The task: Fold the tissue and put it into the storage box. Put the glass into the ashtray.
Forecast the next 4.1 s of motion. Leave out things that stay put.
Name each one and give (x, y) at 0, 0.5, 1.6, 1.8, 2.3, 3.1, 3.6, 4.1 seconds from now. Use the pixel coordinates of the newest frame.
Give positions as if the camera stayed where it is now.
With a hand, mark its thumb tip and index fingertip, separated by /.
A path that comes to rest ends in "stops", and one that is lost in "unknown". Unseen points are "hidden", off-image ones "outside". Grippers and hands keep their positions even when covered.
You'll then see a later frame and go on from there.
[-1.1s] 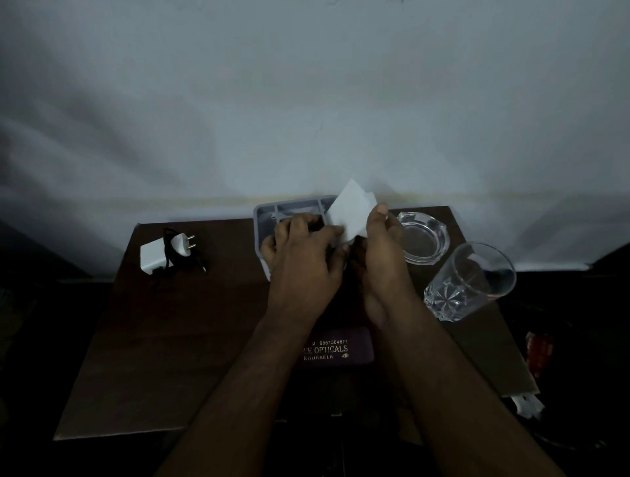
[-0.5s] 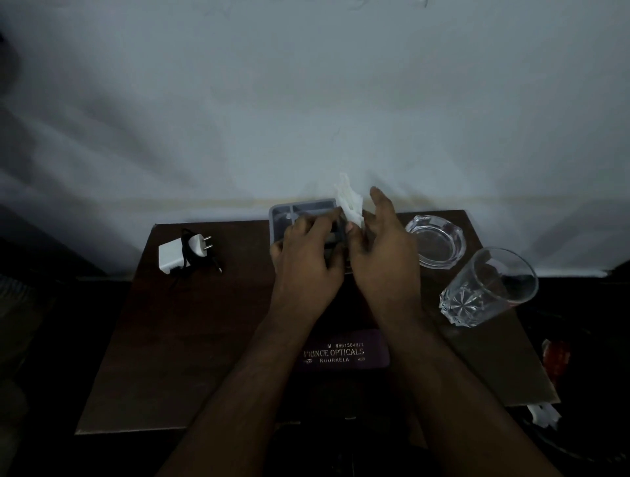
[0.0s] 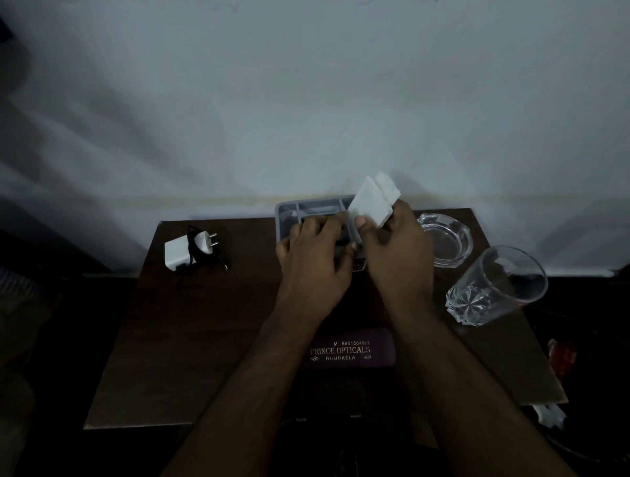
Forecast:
purple spectacle case: (346, 349) (346, 349) (340, 327) (342, 329) (333, 331) stops
clear drinking glass: (495, 286) (495, 286) (495, 286) (495, 286) (491, 288) (477, 267) (467, 212) (450, 218)
left hand: (350, 244)/(345, 210) (339, 260)/(337, 231) (318, 350)/(300, 322) (322, 335)/(302, 307) (445, 354)/(441, 306) (476, 273)/(479, 261) (432, 231)/(448, 215) (405, 228)/(434, 213)
right hand: (363, 214)/(379, 203) (379, 241)/(417, 211) (355, 349)/(371, 302) (357, 346)/(376, 300) (535, 316)/(558, 313) (467, 280)/(514, 265) (453, 222)/(501, 197) (432, 223)/(475, 206)

